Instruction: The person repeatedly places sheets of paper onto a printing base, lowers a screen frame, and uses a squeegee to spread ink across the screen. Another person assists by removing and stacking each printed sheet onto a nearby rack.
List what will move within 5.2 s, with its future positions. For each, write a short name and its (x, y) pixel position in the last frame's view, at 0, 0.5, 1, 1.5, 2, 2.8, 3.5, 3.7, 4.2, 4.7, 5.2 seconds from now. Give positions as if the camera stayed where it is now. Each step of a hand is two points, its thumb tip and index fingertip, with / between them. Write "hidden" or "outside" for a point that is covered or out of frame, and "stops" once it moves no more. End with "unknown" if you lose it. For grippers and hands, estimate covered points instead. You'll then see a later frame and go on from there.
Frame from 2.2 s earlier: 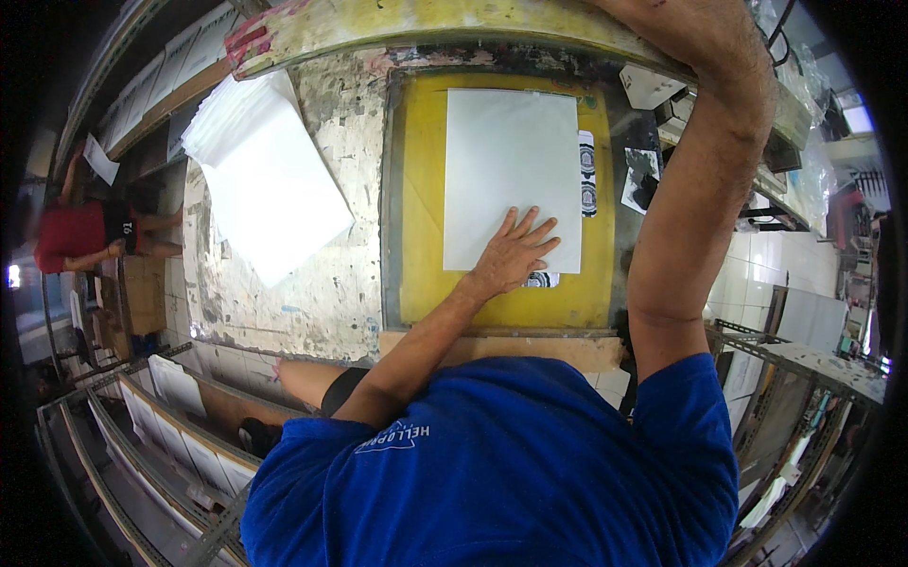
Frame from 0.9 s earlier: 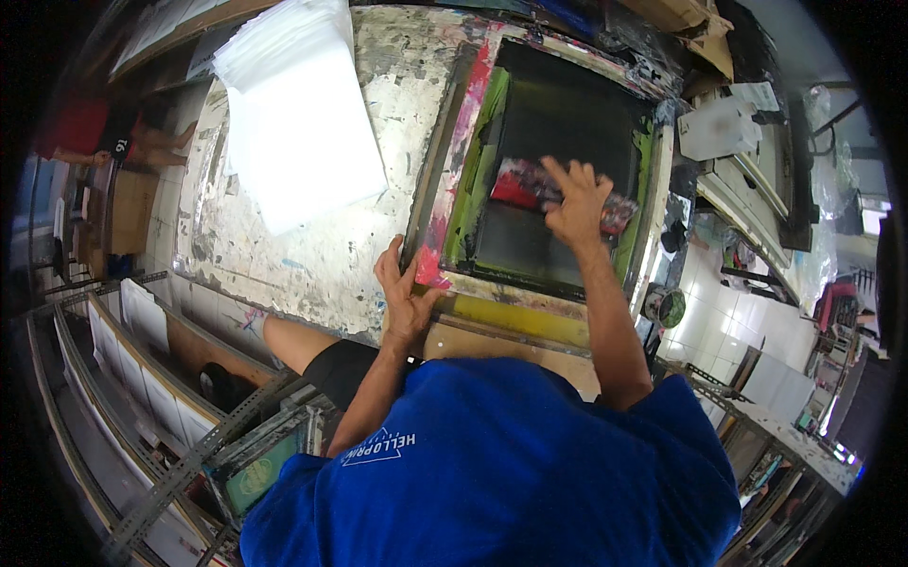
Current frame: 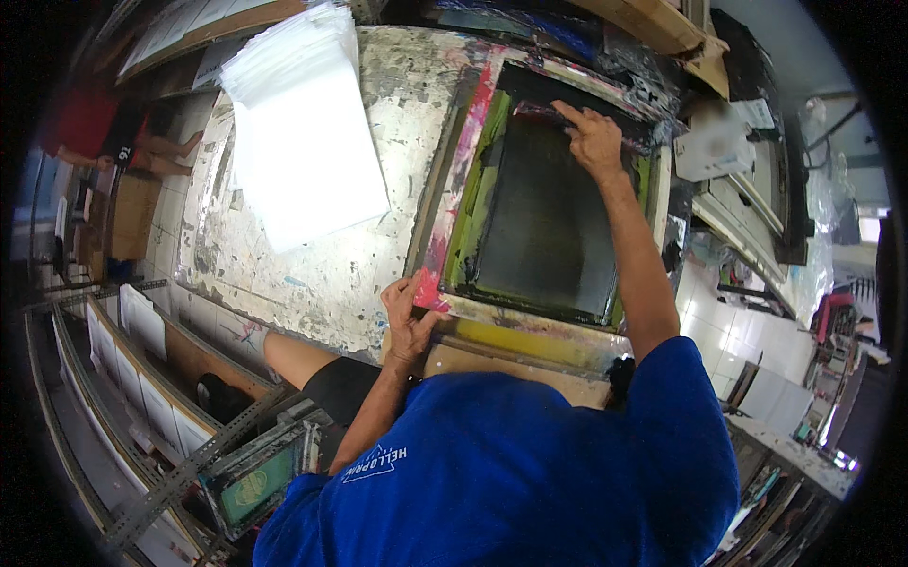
wooden screen printing frame: (546, 196) (574, 207) (652, 131) (670, 121) (687, 111) (636, 68) (633, 61) (643, 65) (671, 88) (678, 113) (648, 137)
ink-stained red squeegee: (582, 125) (586, 300) hidden hidden hidden (707, 20) (707, 19) (719, 33) hidden hidden hidden
white sheet: hidden hidden (626, 253) (578, 217) (614, 211) (270, 231) (248, 268) stops
white sheet: (308, 156) (308, 156) (308, 156) (308, 156) (308, 156) (308, 156) (304, 146) (377, 156) (522, 183) (555, 212) (565, 219)
left hand: (450, 315)/(422, 274) (445, 296)/(409, 258) (497, 110)/(484, 88) (524, 113)/(515, 109) (441, 78)/(436, 80) (191, 245)/(192, 251) (365, 167)/(360, 164) (434, 193)/(431, 181) (539, 235)/(546, 197) (564, 269)/(576, 232) (565, 250)/(561, 194)
right hand: (569, 127)/(556, 103) (559, 310)/(554, 262) (706, 102)/(724, 51) unknown

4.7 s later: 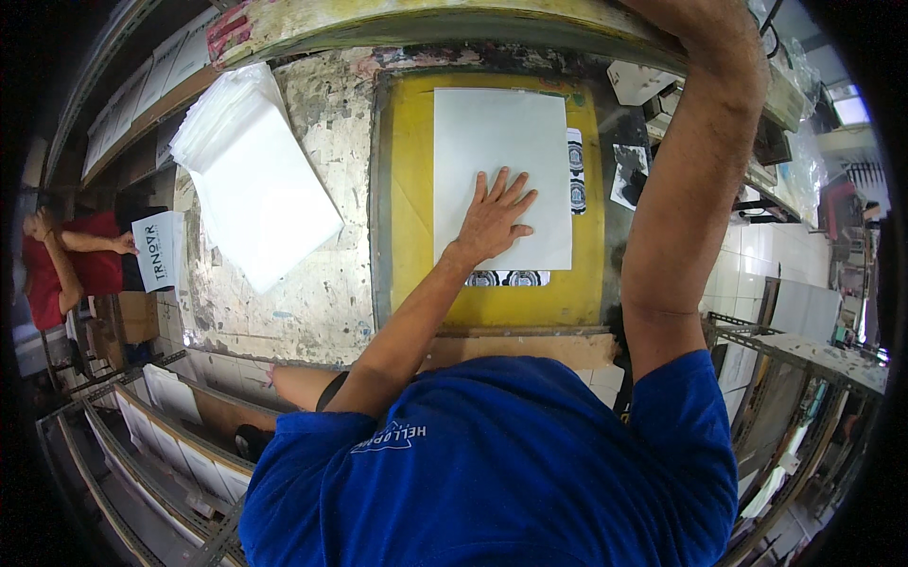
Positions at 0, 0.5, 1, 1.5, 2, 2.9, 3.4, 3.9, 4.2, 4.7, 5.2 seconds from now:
wooden screen printing frame: (504, 26) (485, 65) (496, 176) (489, 167) (481, 165) (488, 154) (464, 3) outside outside outside outside
ink-stained red squeegee: hidden hidden (515, 251) (512, 180) (499, 66) (536, 252) (547, 122) outside outside outside outside
white sheet: (502, 179) (494, 181) (494, 181) (494, 181) (494, 181) (494, 181) (494, 181) (486, 171) (432, 184) (248, 254) (112, 254)
left hand: (532, 232)/(533, 193) (512, 211)/(488, 159) (427, 304)/(388, 266) (427, 300)/(392, 270) (427, 306)/(391, 274) (400, 276)/(348, 250) (422, 100)/(404, 84) (435, 93)/(432, 91) (360, 125)/(359, 127) (218, 295)/(218, 293) (332, 209)/(314, 199)
right hand: outside outside (498, 253)/(484, 214) (504, 191)/(483, 149) (486, 74)/(470, 40) (508, 280)/(488, 217) outside unknown

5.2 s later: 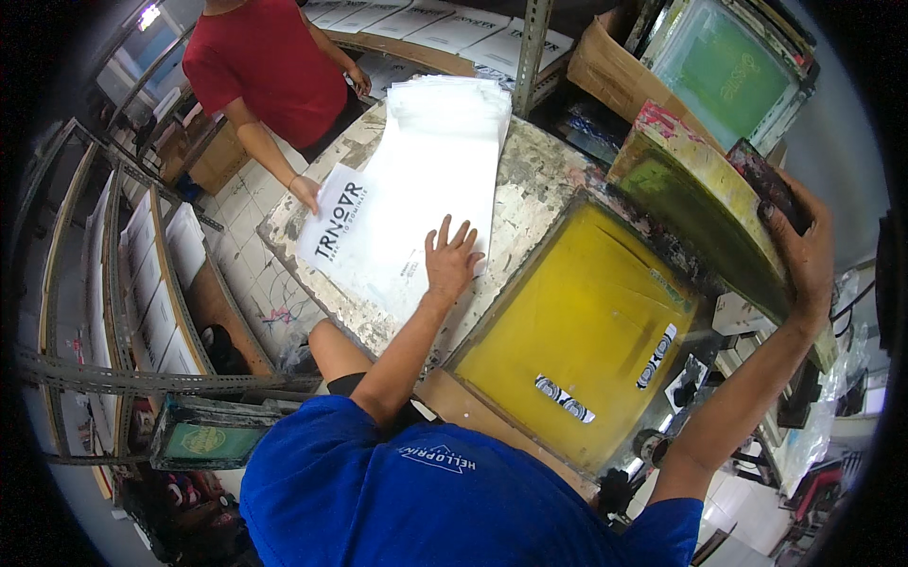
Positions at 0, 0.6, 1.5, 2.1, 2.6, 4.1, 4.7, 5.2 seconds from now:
wooden screen printing frame: (709, 213) (711, 204) (737, 241) (683, 273) (610, 318) (612, 315) (676, 306) (751, 260)
ink-stained red squeegee: (769, 187) (770, 182) (740, 223) (717, 250) (589, 393) (638, 300) (704, 339) (778, 232)
white sheet: (443, 191) (494, 244) (608, 326) (624, 339) (624, 339) (624, 339) (624, 339) (603, 333)
left hand: (477, 253)/(471, 234) (515, 292)/(511, 269) (592, 380)/(613, 356) (602, 346)/(588, 267) (496, 376)/(491, 327) (495, 377)/(487, 334) (547, 278)/(515, 229) (601, 243)/(601, 228)
right hand: (767, 210)/(773, 176) (769, 209)/(779, 173) (757, 204)/(766, 182) (718, 288)/(725, 247) (572, 382)/(583, 348) (625, 301)/(623, 275) (658, 353)/(695, 293) (755, 229)/(769, 191)

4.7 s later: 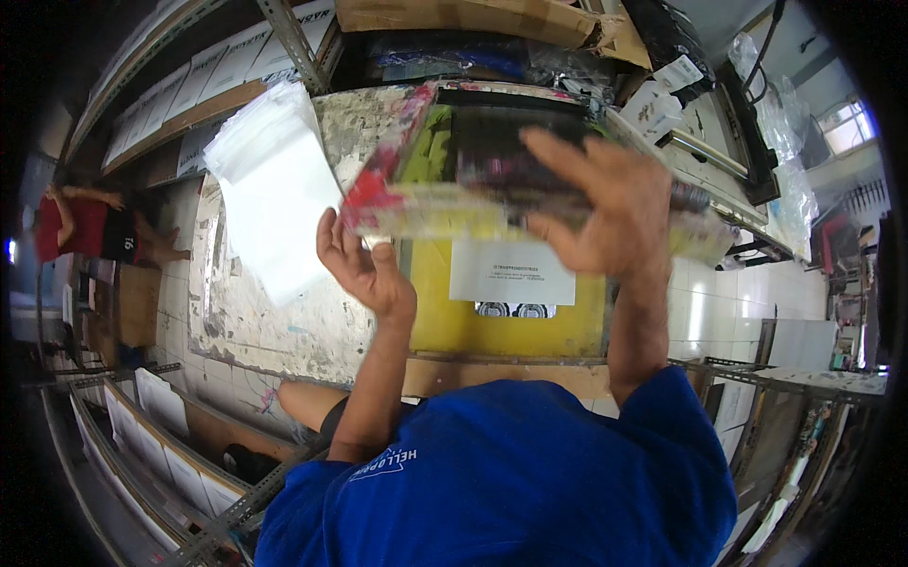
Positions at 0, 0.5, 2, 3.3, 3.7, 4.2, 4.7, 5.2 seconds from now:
wooden screen printing frame: (532, 163) (569, 61) (510, 68) (525, 62) (521, 72) (510, 116) (507, 207) (500, 204)
ink-stained red squeegee: (582, 177) (583, 12) outside hidden hidden hidden (526, 291) (518, 192)
white sheet: (514, 272) (521, 221) (276, 285) (244, 311) (244, 311) (244, 311) (244, 311) hidden
white sheet: (281, 220) (281, 220) (281, 220) (493, 208) (512, 222) (513, 220) hidden hidden
left hand: (391, 226)/(337, 205) (462, 148)/(453, 136) (220, 307)/(213, 317) (514, 252)/(516, 219) (534, 272)/(537, 238) (508, 252)/(479, 197) (439, 329)/(406, 294) (438, 331)/(408, 301)
right hand: (543, 222)/(532, 138) (541, 27)/outside (568, 10)/outside (528, 6)/outside (528, 12)/outside (551, 97)/(537, 44) (504, 295)/(490, 260) (511, 202)/(496, 164)

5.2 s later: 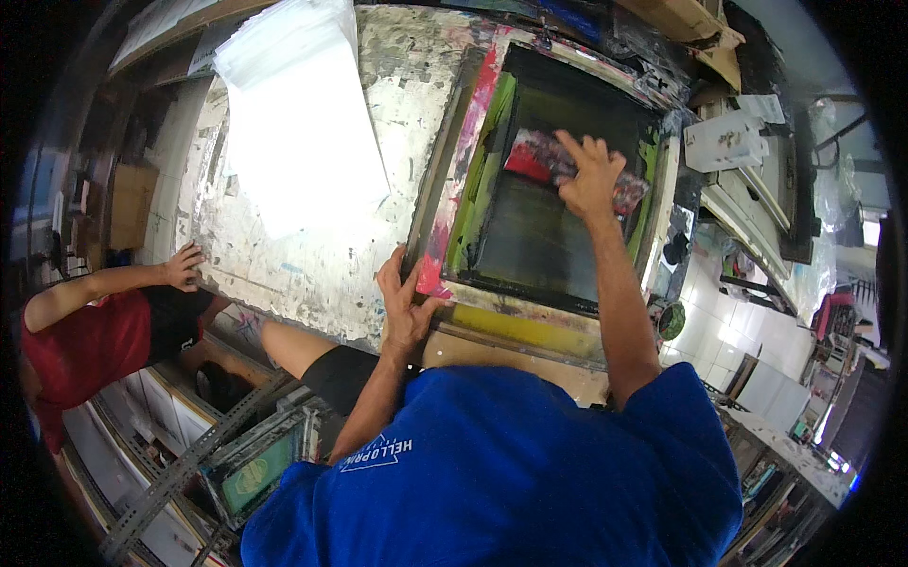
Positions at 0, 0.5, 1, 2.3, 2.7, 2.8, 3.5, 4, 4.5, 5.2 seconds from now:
wooden screen printing frame: (553, 177) (547, 177) (554, 182) hidden (707, 124) (715, 123) (634, 49) (652, 55) (651, 48) (715, 100)
ink-stained red squeegee: (575, 170) (595, 74) (605, 110) hidden hidden hidden outside (734, 4) (733, 4) hidden
white sheet: hidden hidden hidden (552, 198) (552, 185) (536, 173) (271, 206) (267, 218) stops
white sheet: (308, 142) (308, 142) (308, 142) (308, 142) (308, 142) (308, 142) (308, 142) (315, 131) (367, 156) (559, 184)
left hand: (450, 297)/(425, 257) (450, 300)/(426, 260) (449, 302)/(420, 260) (524, 97)/(513, 91) (477, 68)/(471, 71) (427, 79)/(424, 82) (196, 267)/(199, 269) (387, 170)/(373, 164) (425, 187)/(417, 172) (568, 237)/(578, 199)
right hand: (564, 177)/(560, 132) (581, 75)/(571, 42) (607, 114)/(614, 74) unknown

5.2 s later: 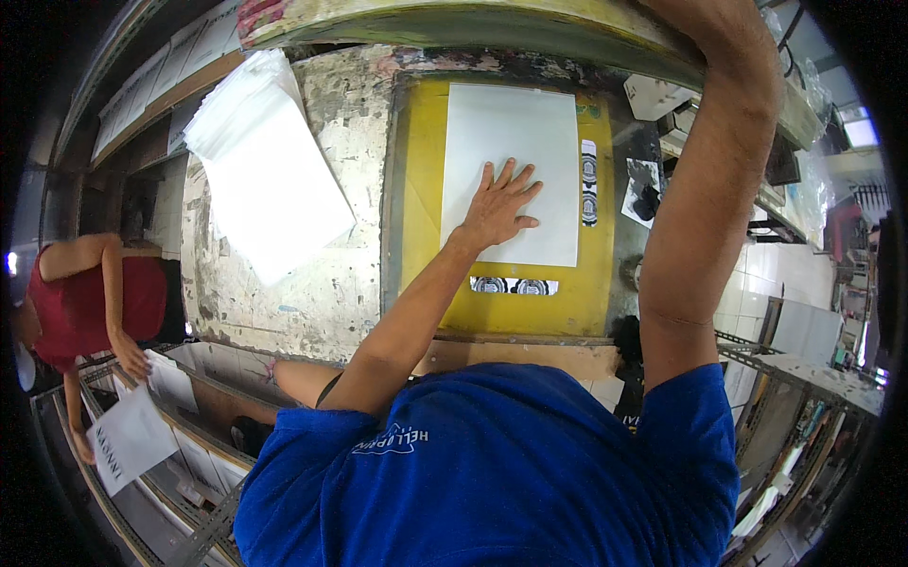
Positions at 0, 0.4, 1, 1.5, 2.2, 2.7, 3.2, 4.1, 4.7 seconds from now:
wooden screen printing frame: (518, 26) (515, 34) (488, 176) (504, 167) (494, 175) (500, 176) (508, 167) (502, 6) (496, 6)
ink-stained red squeegee: hidden hidden (541, 183) (519, 259) (518, 74) (522, 114) (558, 259) outside outside
white sheet: (511, 174) (514, 187) (486, 279) hidden hidden hidden hidden (511, 183) (350, 207)
left hand: (535, 223)/(536, 184) (538, 242)/(541, 201) (420, 259)/(342, 195) (433, 303)/(401, 270) (432, 309)/(403, 276) (432, 308)/(400, 274) (399, 271)/(368, 251) (455, 98)/(447, 98) (259, 220)/(259, 219)
right hand: outside outside (542, 194)/(510, 131) (509, 266)/(488, 225) (510, 82)/(495, 48) (512, 119)/(489, 96) (527, 276)/(506, 227) outside outside

